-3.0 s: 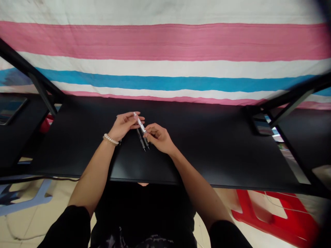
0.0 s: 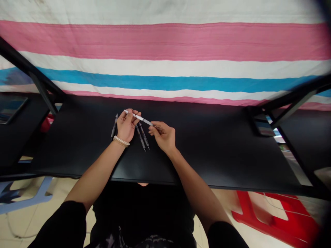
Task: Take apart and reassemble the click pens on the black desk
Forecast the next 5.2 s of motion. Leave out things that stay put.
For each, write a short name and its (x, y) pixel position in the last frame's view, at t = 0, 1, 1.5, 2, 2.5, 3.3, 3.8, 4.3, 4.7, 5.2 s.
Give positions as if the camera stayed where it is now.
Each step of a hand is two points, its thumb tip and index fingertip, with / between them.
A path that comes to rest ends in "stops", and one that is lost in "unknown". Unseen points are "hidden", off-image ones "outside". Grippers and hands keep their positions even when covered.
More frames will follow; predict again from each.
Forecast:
white click pen: (140, 118) (139, 119) (104, 120) (109, 115) (110, 119) (114, 127) stops
dark click pen with gray grip: (144, 136) (144, 136) (144, 136) (143, 132) (141, 127) (144, 119) (140, 117) (143, 119) stops
left hand: (133, 109)/(132, 112) (134, 109)/(134, 112) (89, 103)/(94, 106) (105, 103)/(103, 109) (136, 113)/(137, 112) (132, 109)/(132, 109) (128, 108)/(129, 108) (133, 109)/(134, 110) stops
right hand: (151, 125)/(150, 124) (150, 125)/(149, 131) (151, 124)/(149, 129) (147, 142)/(145, 141) (145, 133)/(145, 128) (152, 124)/(152, 123) (152, 124)/(153, 123) (152, 125)/(153, 118) (150, 126)/(150, 124) (150, 126)/(149, 128)

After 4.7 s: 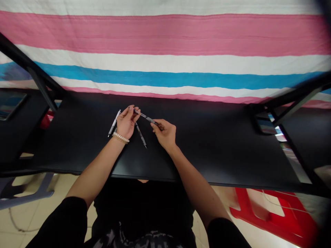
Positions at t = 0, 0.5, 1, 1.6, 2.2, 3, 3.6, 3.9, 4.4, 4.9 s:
dark click pen with gray grip: (145, 117) (145, 117) (121, 121) (111, 124) (114, 120) stops
dark click pen with patterned grip: (141, 135) (141, 135) (141, 135) (143, 131) (143, 116) (144, 114) (142, 113) (138, 112) (145, 116) (144, 116)
left hand: (133, 106)/(134, 106) (134, 106)/(135, 107) (114, 100)/(118, 103) (114, 106)/(110, 104) (137, 107)/(138, 108) (132, 105)/(132, 105) (131, 104)/(131, 105) (127, 103)/(128, 104) (137, 107)/(137, 107) (136, 107)/(137, 107)
right hand: (151, 123)/(151, 121) (151, 123)/(150, 125) (150, 124)/(148, 127) (145, 141)/(145, 142) (150, 122)/(145, 124) (152, 123)/(155, 115) (154, 120)/(154, 114) (155, 120)/(155, 119) (154, 121)/(153, 121) (152, 122)/(151, 121)

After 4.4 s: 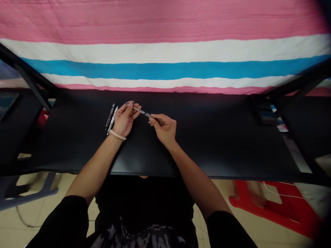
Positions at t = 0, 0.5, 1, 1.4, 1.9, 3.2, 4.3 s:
white click pen: (113, 120) (113, 120) (113, 120) (113, 120) (113, 120) (146, 114) (149, 134)
dark click pen with patterned grip: (141, 111) (140, 111) (138, 116) (112, 120) (107, 115) hidden hidden
dark click pen with patterned grip: (119, 124) (119, 124) (119, 124) (119, 124) (119, 124) hidden (137, 147)
left hand: (132, 102)/(133, 103) (131, 102)/(132, 103) (126, 99)/(130, 103) (102, 97)/(108, 98) (100, 95)/(103, 100) (157, 118)/(143, 101) (149, 111)/(148, 105)
right hand: (150, 116)/(149, 116) (149, 118)/(148, 116) (144, 123)/(145, 130) (145, 122)/(143, 127) (145, 122)/(144, 125) (146, 120)/(149, 106) (143, 152)/(148, 127)

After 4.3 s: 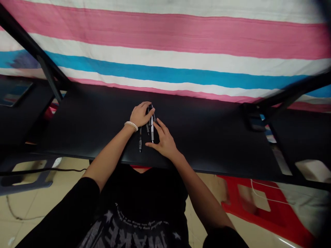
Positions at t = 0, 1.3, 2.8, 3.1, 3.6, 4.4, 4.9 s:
white click pen: (152, 129) (152, 130) (152, 121) stops
dark click pen with patterned grip: (140, 140) hidden (143, 122) stops
left hand: (154, 109)/(153, 104) (158, 110)/(159, 106) (139, 94)/(143, 95) (141, 98)/(144, 100) (139, 97)/(143, 97) (138, 95)/(140, 96) (141, 96)/(143, 97)
right hand: (145, 144)/(152, 122) (145, 137)/(149, 121) (154, 106)/(151, 107) (156, 106)/(153, 106) (157, 105)/(156, 103) (155, 108)/(155, 106) (153, 109)/(155, 108)

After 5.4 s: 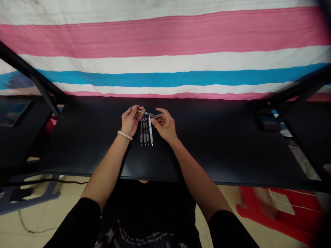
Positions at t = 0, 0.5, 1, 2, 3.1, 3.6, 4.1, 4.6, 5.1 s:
white click pen: (151, 131) (151, 131) (151, 131) (156, 127) (146, 116) (145, 115) (145, 113) (143, 113) (142, 112)
dark click pen with patterned grip: (145, 113) (144, 112) (130, 118) (119, 110) (116, 116) stops
left hand: (136, 105)/(138, 107) (136, 105)/(138, 106) (117, 101)/(124, 106) (122, 113)/(118, 103) (139, 108)/(140, 109) (139, 107)/(139, 110) (136, 107)/(137, 109) (134, 106)/(135, 108) (133, 105)/(134, 107)
right hand: (152, 118)/(152, 115) (153, 118)/(153, 115) (153, 116)/(152, 116) (156, 132)/(153, 131) (154, 117)/(151, 125) (154, 117)/(154, 112) (153, 118)/(153, 113) (153, 118)/(154, 114) (155, 115)/(155, 116)

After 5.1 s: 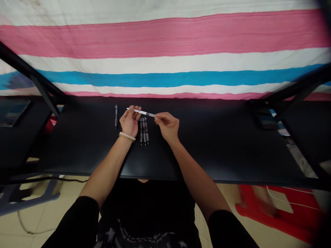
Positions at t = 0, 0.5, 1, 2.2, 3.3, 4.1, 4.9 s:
white click pen: (142, 112) (137, 110) (145, 114) (138, 115) (104, 115) (115, 111) (115, 111)
dark click pen with gray grip: (146, 131) (146, 131) (146, 131) (146, 131) (146, 130) (145, 116) (143, 115)
left hand: (133, 105)/(134, 107) (127, 103)/(128, 105) (135, 105)/(136, 107) (135, 106)/(136, 107) (91, 96)/(94, 100) (136, 107)/(136, 106) (134, 106)/(134, 108)
right hand: (155, 115)/(155, 116) (156, 115)/(158, 114) (153, 117)/(152, 116) (152, 118)/(151, 122) (146, 134)/(147, 136) (149, 126)/(150, 122) (150, 119)/(150, 118)

